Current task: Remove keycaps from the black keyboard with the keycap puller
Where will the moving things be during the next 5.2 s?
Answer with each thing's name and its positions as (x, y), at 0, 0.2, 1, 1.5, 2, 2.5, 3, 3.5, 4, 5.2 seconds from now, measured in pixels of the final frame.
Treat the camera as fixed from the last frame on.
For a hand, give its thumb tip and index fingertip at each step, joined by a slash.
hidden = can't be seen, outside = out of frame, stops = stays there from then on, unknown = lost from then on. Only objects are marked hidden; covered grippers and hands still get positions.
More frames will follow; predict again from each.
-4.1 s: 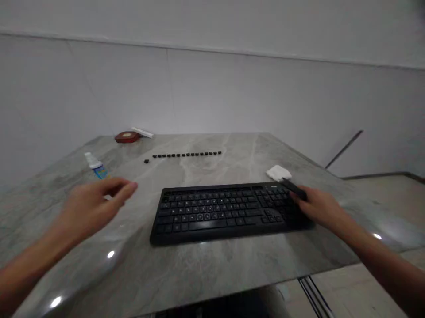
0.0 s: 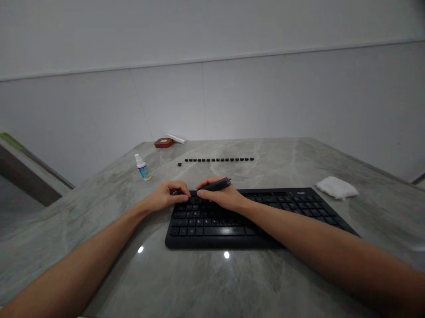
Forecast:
black keycap puller: (216, 185) (215, 195) (210, 202) (211, 195) (212, 192) (213, 191) (212, 191) (209, 200) (209, 194) (204, 199)
left hand: (190, 201)/(190, 201) (188, 202)/(189, 205) (184, 204)/(183, 206) (186, 200)/(186, 203) stops
right hand: (198, 195)/(196, 192) (199, 199)/(196, 195) (197, 208)/(190, 201) (196, 205)/(193, 197) (195, 202)/(191, 199) (200, 197)/(197, 191) (199, 198)/(195, 199) (195, 207)/(189, 203) (195, 204)/(196, 207) (196, 204)/(191, 201)

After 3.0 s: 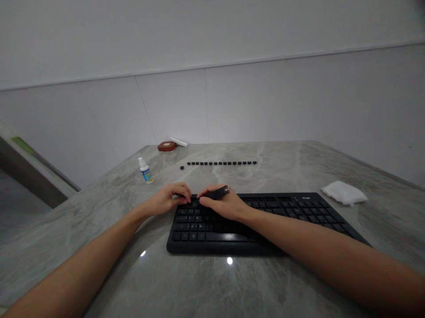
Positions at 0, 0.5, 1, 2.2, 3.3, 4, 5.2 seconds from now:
black keycap puller: (214, 193) (211, 202) (211, 196) (206, 202) (209, 202) (205, 193) (204, 194)
right hand: (201, 200)/(196, 201) (197, 209)/(191, 205) (197, 207)/(198, 209) (197, 206)/(193, 203) (196, 207)/(192, 206) (198, 203)/(194, 206) (199, 204)/(199, 208)

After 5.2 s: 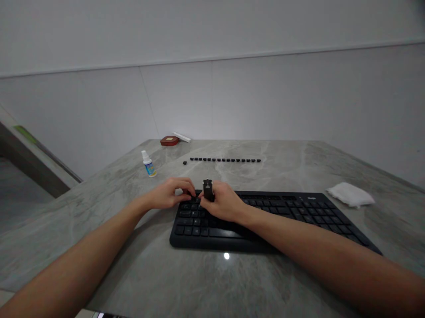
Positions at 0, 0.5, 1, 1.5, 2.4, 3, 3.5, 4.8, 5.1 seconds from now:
black keycap puller: (208, 190) (211, 187) (210, 186) (206, 193) (207, 186) (214, 180) (221, 177) (216, 181) (216, 180)
black keycap: hidden hidden hidden hidden hidden (200, 200) (195, 188) (187, 176) (191, 170)
left hand: (192, 197)/(195, 198) (192, 203)/(194, 204) (192, 203)/(194, 204) (193, 202)/(196, 205) (193, 202)/(196, 205) (196, 202)/(200, 205) (191, 188)/(198, 189) (187, 178)/(187, 177) (193, 170)/(192, 171)
right hand: (203, 199)/(203, 203) (201, 203)/(200, 206) (198, 201)/(202, 210) (198, 200)/(207, 207) (200, 195)/(207, 204) (206, 191)/(216, 198) (212, 185)/(222, 193) (209, 187)/(219, 196) (209, 187)/(220, 195)

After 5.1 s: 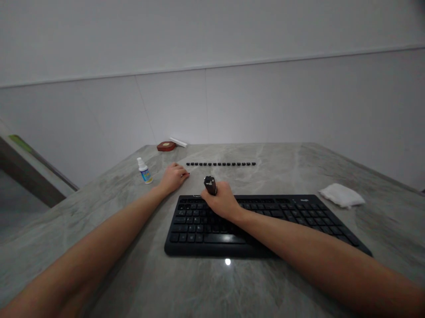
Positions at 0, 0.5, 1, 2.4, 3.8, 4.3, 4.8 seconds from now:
left hand: (189, 175)/(189, 176) (181, 171)/(188, 163) (179, 173)/(189, 160) (180, 167)/(183, 166) (180, 168)/(185, 164) (181, 170)/(189, 168) (178, 169)/(186, 163)

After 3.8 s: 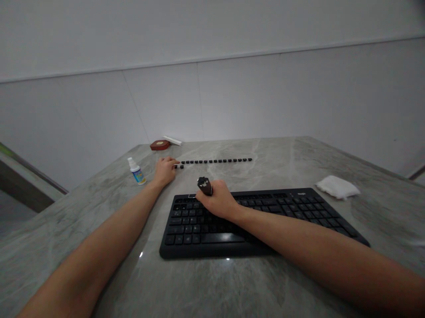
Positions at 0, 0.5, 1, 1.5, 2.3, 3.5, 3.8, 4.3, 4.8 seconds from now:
black keycap puller: (205, 186) (205, 187) (205, 186) (205, 187) (205, 186) (197, 222) (196, 215) (199, 201) (190, 199)
left hand: (174, 167)/(180, 163) (176, 169)/(184, 167) (173, 168)/(180, 162) (170, 169)/(176, 166) (173, 169)/(182, 165) (187, 204)/(191, 207) (188, 203)/(193, 205) stops
right hand: (198, 193)/(210, 201) (198, 193)/(210, 202) (198, 194)/(210, 202) (198, 194)/(210, 202) (198, 193)/(209, 201) (199, 213)/(191, 208) (199, 209)/(191, 203) (198, 205)/(193, 204) (199, 204)/(195, 205)

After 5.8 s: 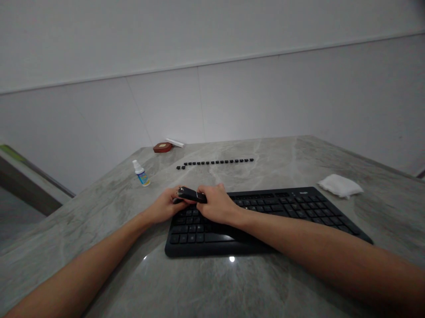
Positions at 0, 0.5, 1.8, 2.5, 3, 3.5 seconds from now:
black keycap puller: (193, 195) (204, 184) (204, 184) (206, 184) (217, 175) (215, 175)
left hand: (190, 201)/(194, 202) (190, 204)/(197, 203) (193, 207)/(196, 211) stops
right hand: (199, 202)/(197, 201) (197, 197)/(197, 203) (199, 198)/(198, 205) (200, 199)/(197, 205) (210, 189)/(207, 195) (208, 190)/(205, 197)

